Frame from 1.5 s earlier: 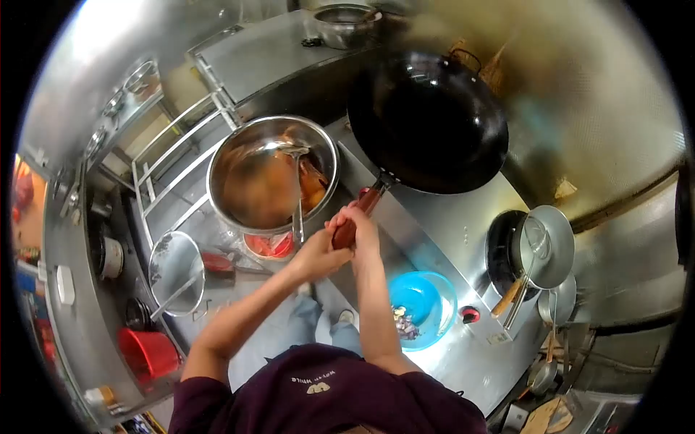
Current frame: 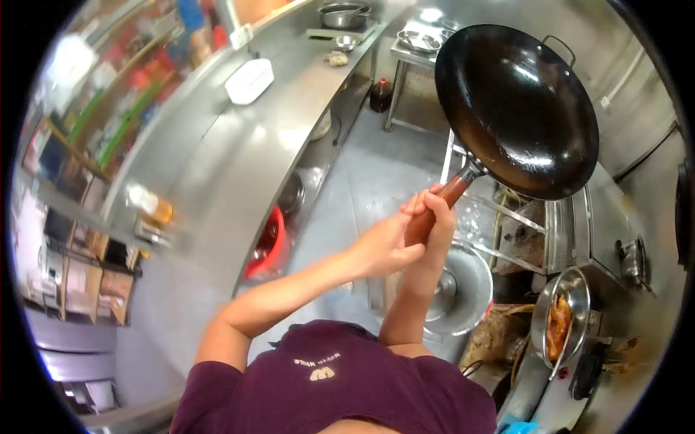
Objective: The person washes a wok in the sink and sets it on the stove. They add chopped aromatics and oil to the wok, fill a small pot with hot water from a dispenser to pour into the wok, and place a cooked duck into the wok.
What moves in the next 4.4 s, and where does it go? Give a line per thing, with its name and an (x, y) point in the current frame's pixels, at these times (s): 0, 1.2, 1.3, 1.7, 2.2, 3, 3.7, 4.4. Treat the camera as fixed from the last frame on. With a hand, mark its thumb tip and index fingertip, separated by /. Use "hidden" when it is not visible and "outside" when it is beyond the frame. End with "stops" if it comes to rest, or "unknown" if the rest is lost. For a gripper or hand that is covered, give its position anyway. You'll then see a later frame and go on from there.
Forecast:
black wok with wooden handle: (516, 111) (525, 95) (530, 96) (547, 112) (558, 130) (558, 140) stops
left hand: (419, 245)/(418, 220) (493, 81)/(494, 82) (499, 81)/(499, 83) (526, 92)/(527, 94) (545, 111)/(541, 113) (563, 114)/(565, 114) (566, 121)/(570, 122) (573, 135)/(570, 134)
right hand: (431, 194)/(434, 189) (498, 76)/(496, 78) (504, 76)/(504, 78) (528, 91)/(526, 91) (545, 110)/(544, 111) (557, 127)/(555, 129) (564, 127)/(562, 127) (570, 131)/(568, 132)

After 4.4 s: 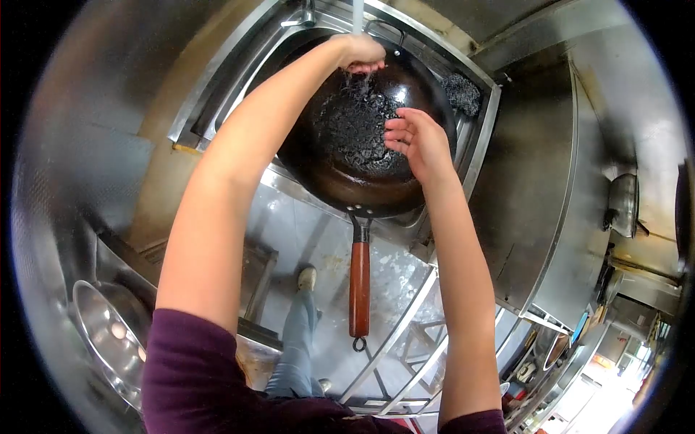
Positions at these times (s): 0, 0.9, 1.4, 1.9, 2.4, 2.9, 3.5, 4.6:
steel wool scrubber: (462, 94) (462, 85) (326, 149) (398, 87) (317, 98) (386, 143) (395, 73) (377, 157)
left hand: (388, 56)/(379, 68) (360, 259)/(326, 271) (382, 259)/(374, 267) (382, 253)/(376, 266) (392, 252)/(383, 260) stops
right hand: (408, 112)/(399, 112) (469, 81)/(469, 74) (331, 169)/(324, 140) (386, 97)/(390, 86) (321, 103)/(321, 94) (379, 152)/(382, 147) (391, 74)/(394, 72) (377, 173)/(379, 168)

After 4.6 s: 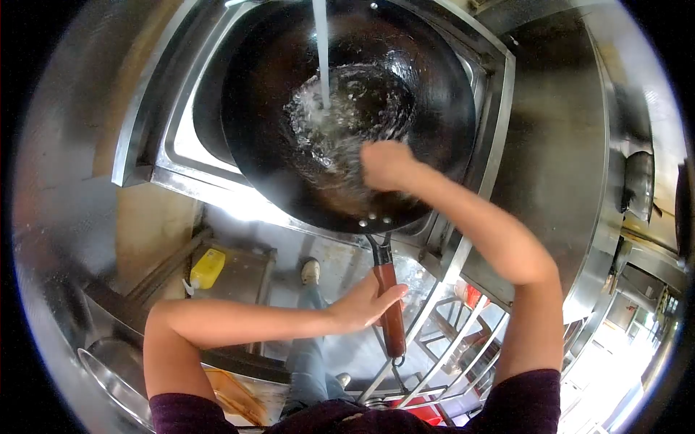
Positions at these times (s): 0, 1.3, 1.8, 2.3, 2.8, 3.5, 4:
black wok with wooden handle: (349, 115) (363, 128) (402, 207) (545, 206) (539, 197) (426, 232) (432, 222)
steel wool scrubber: (372, 163) (501, 72) (619, 170) hidden hidden hidden hidden
left hand: (405, 286)/(396, 288) (355, 343)/(340, 322) (370, 430)/outside outside outside outside outside/(225, 5)
right hand: (373, 174)/(376, 166) (502, 45)/(509, 49) (332, 388)/(298, 392) outside outside/(363, 433) (368, 401)/(368, 397) (379, 399)/(381, 392)

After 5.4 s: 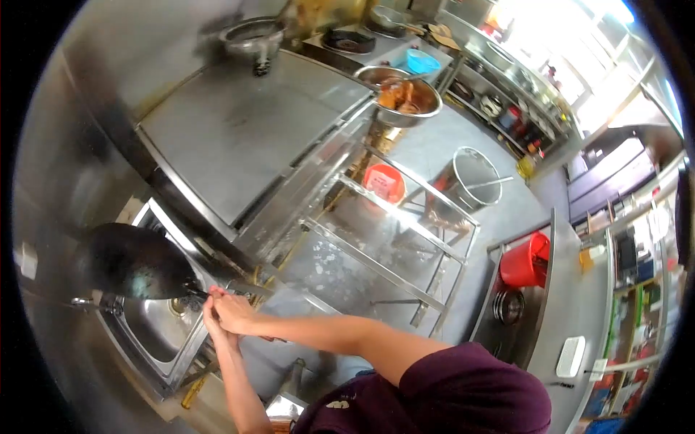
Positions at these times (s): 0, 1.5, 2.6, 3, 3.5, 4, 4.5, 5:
black wok with wooden handle: (132, 261) (581, 166) (530, 93) (488, 66) (396, 24) (355, 25) stops
red and black stove knob: hidden hidden (386, 65) (386, 65) (386, 65) (386, 65) (383, 69) (376, 75)
left hand: (208, 296)/(214, 288) (577, 219)/(573, 219) (547, 124)/(544, 126) (520, 89)/(518, 92) (445, 38)/(443, 43) (401, 30)/(401, 35) (388, 68)/(382, 72) (376, 73)/(377, 80)
right hand: (221, 314)/(221, 303) (571, 218)/(569, 215) (547, 125)/(544, 125) (520, 93)/(519, 94) (445, 41)/(447, 45) (401, 32)/(404, 36) (421, 33)/(421, 37) (438, 56)/(437, 61)

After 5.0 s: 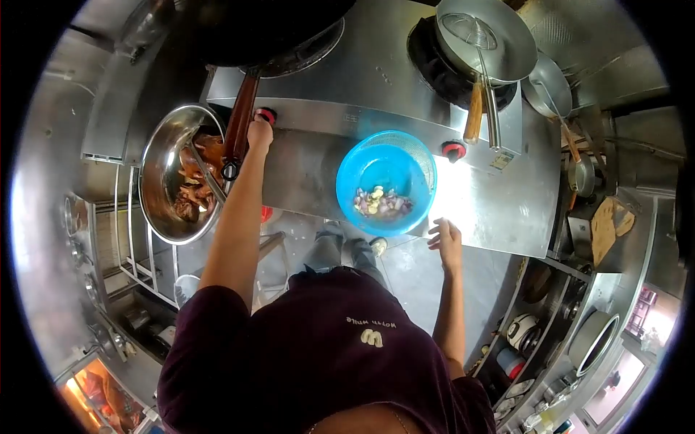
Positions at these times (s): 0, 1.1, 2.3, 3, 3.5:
left hand: (262, 114)/(265, 123) (281, 190)/(287, 193) (359, 268)/(359, 270) (534, 319)/(532, 317) (567, 267)/(563, 267)
right hand: (444, 220)/(434, 223) (485, 252)/(490, 251) (488, 343)/(496, 345) (522, 406)/(521, 405) unknown

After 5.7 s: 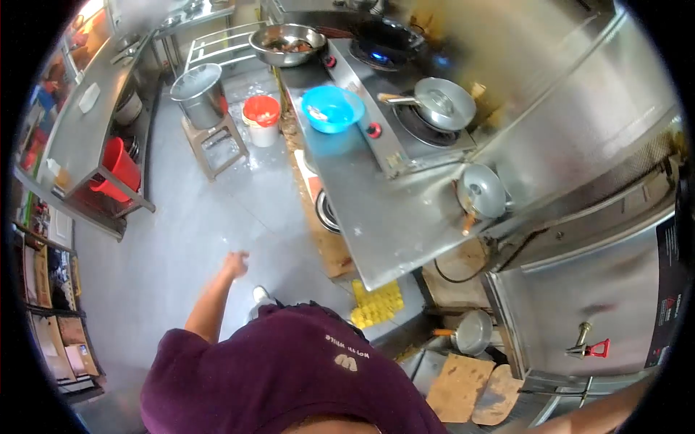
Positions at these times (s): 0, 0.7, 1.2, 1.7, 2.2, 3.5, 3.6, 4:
left hand: (233, 267)/(233, 256) (190, 254)/(188, 256) (220, 162)/(221, 166) (238, 120)/(238, 123) (264, 132)/(263, 134) (271, 236)/(275, 238) (265, 227)/(270, 231) (253, 199)/(258, 203)

